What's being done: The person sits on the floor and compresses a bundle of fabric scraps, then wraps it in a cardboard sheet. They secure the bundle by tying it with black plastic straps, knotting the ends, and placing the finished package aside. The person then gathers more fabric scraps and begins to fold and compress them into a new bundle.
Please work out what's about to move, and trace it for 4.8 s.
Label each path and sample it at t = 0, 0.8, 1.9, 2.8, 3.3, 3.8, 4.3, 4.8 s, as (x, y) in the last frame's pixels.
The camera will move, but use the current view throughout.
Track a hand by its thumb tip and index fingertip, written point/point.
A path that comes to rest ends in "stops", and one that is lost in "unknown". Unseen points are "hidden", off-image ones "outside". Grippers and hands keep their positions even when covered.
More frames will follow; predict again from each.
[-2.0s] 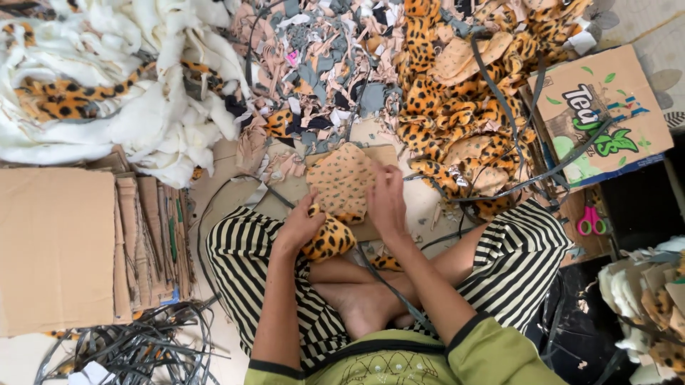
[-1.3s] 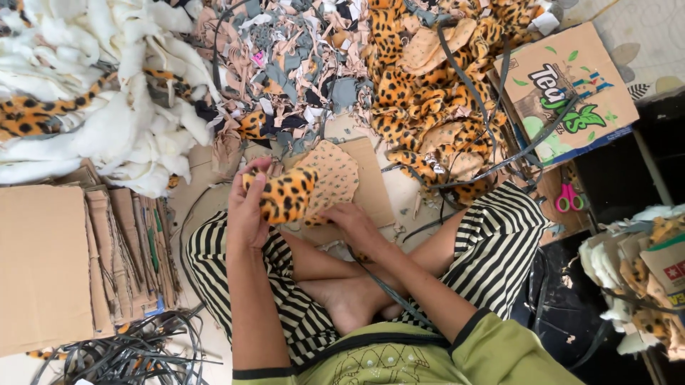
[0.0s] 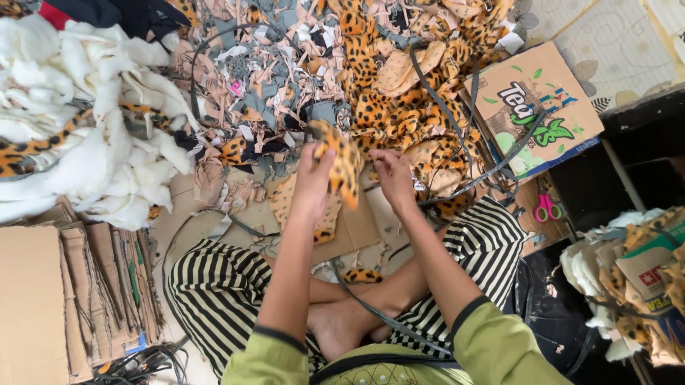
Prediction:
large leopard-print fabric piece: (339, 163) (387, 133) (380, 205) (356, 210) (348, 211) (339, 206) (340, 211) (337, 212)
leopard-print fabric strip: (323, 233) (323, 233) (323, 233) (319, 218) (326, 216) (327, 220) (330, 224) (325, 230)
left hand: (333, 147)/(330, 146) (373, 134)/(350, 140) (339, 170)/(340, 169) (330, 222)/(317, 200) (335, 227)/(320, 213) (331, 225)/(323, 217) (334, 235)/(327, 216) (333, 233)/(322, 205)
right hand: (376, 162)/(367, 151) (379, 156)/(376, 146) (357, 224)/(353, 218) (362, 204)/(368, 191) (356, 202)/(358, 189) (354, 200)/(357, 178) (350, 221)/(345, 195) (350, 218)/(341, 192)

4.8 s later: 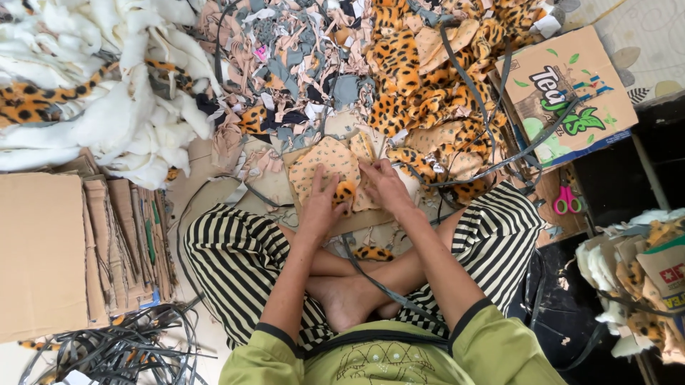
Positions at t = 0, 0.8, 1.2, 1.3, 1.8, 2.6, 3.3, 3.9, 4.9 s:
large leopard-print fabric piece: (364, 166) (378, 189) stops
leopard-print fabric strip: (345, 192) (355, 195) (400, 162) (410, 152) (326, 206) (326, 218) (321, 224) (329, 220) (340, 211)
small leopard-print scrap: (374, 252) (374, 252) (374, 252) (362, 251) (368, 251) (362, 203) (357, 217) (357, 217) hidden
left hand: (347, 205)/(338, 177) (332, 202)/(327, 198) (380, 155)/(382, 148) (388, 150)/(394, 141) (314, 174)/(313, 177) (315, 200)/(308, 189) (310, 214)/(299, 186) (322, 213)/(311, 187) (318, 221)/(318, 215)
right hand: (364, 193)/(358, 165) (371, 182)/(364, 172) (380, 237)/(382, 233) (371, 251)/(372, 244) (369, 256)/(366, 243) (369, 220)/(371, 214) (377, 215)/(377, 214) (358, 199)/(354, 194) (357, 202)/(356, 189)

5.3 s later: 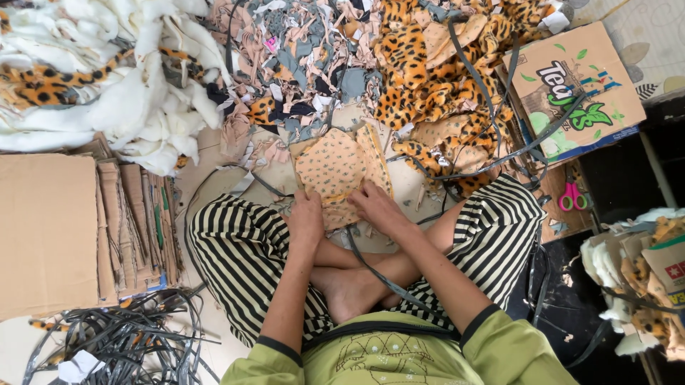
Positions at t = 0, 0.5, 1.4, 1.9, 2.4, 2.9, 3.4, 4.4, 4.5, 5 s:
clump of black, white and leopard scraps: (272, 110) (272, 110) (272, 110) (272, 104) (267, 106) (333, 165) (344, 170) (335, 182) stops
bunch of grey and pink scraps: hidden hidden (315, 81) (315, 81) (315, 81) (315, 81) (315, 81) (304, 74) (306, 74) (301, 90)
left hand: (313, 209)/(314, 207) (335, 203)/(332, 188) (325, 166)/(319, 143) (269, 128)/(255, 101) (263, 116)/(254, 97) (326, 188)/(318, 153) (326, 177)/(315, 159) (288, 85)/(276, 58) (283, 71)/(276, 45) (284, 86)/(274, 78)
right hand: (356, 214)/(352, 200) (353, 206)/(352, 198) (341, 171)/(336, 151) (293, 127)/(267, 96) (279, 120)/(265, 98) (344, 185)/(329, 161) (356, 135)/(357, 127) (301, 70)/(296, 32) (300, 68)/(296, 46) (296, 83)/(286, 67)

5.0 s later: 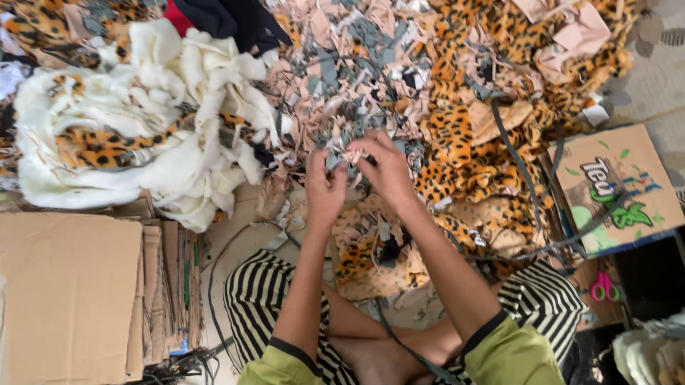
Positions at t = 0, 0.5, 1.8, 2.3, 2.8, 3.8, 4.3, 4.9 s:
bunch of grey and pink scraps: (348, 156) (369, 201) (371, 239) (374, 231) (368, 241) (367, 236) (364, 237) (373, 242)
left hand: (342, 164)/(333, 155) (371, 216)/(363, 200) (364, 255)/(359, 227) (369, 236)/(351, 223) (348, 248)/(337, 238) (355, 236)/(351, 218) (350, 231)/(347, 230) (356, 244)/(353, 244)
right hand: (353, 161)/(348, 149) (382, 212)/(372, 198) (390, 239)/(373, 238) (396, 235)/(388, 217) (399, 274)/(385, 267) (375, 251)/(375, 224) (353, 274)/(352, 238) (407, 234)/(397, 232)

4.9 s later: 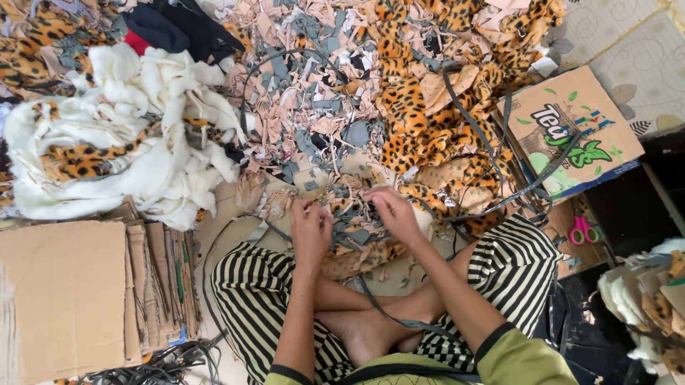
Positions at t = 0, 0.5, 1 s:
bunch of grey and pink scraps: (351, 219) (364, 220) (367, 215)
left hand: (328, 219)/(324, 218) (371, 247)/(356, 201) (366, 235)/(364, 210)
right hand: (370, 200)/(361, 200) (373, 205)/(366, 192) (356, 265)/(355, 261)

